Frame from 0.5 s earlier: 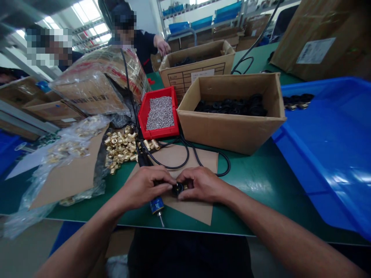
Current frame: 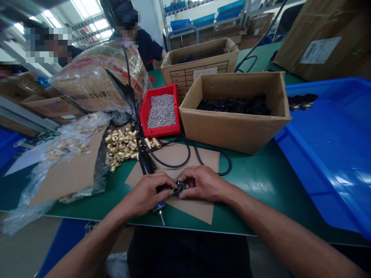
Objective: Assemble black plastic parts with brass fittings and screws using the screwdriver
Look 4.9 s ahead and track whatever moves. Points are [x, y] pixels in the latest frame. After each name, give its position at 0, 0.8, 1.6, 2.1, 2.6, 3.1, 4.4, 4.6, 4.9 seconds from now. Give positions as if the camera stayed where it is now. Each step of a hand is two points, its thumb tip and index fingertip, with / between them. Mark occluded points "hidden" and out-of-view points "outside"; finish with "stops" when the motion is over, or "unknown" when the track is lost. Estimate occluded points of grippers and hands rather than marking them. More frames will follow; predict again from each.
black electric screwdriver with blue collar: [149, 171] [149, 171] [149, 171] [149, 171] [149, 171] [149, 171] [152, 180] [150, 176] [103, 152]
black plastic part with brass fitting: [180, 187] [179, 187] [167, 192] [161, 195] [165, 194] [170, 191] [175, 187] stops
left hand: [172, 191]/[176, 190] [174, 194]/[178, 184] [165, 197]/[169, 187] [162, 204]/[164, 190] [164, 201]/[166, 188] [170, 193]/[172, 187] [151, 172]/[139, 160] [151, 171]/[144, 159] [125, 160]/[124, 143]
right hand: [181, 198]/[179, 185] [179, 199]/[177, 185] [144, 128]/[145, 124] [145, 117]/[150, 117] [146, 136]/[148, 136] [172, 188]/[176, 186] [176, 199]/[175, 184] stops

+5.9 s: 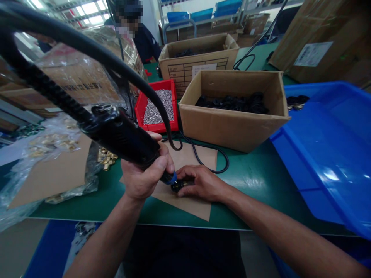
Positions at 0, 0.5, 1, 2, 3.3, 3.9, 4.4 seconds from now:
black electric screwdriver with blue collar: [128, 143] [113, 167] [103, 160] [123, 169] [115, 215] [108, 180] [124, 166]
left hand: [167, 159]/[159, 138] [163, 170]/[151, 155] [163, 165]/[148, 144] [159, 174]/[142, 157] [162, 208]/[154, 192] [157, 184]/[147, 163] [163, 178]/[154, 155]

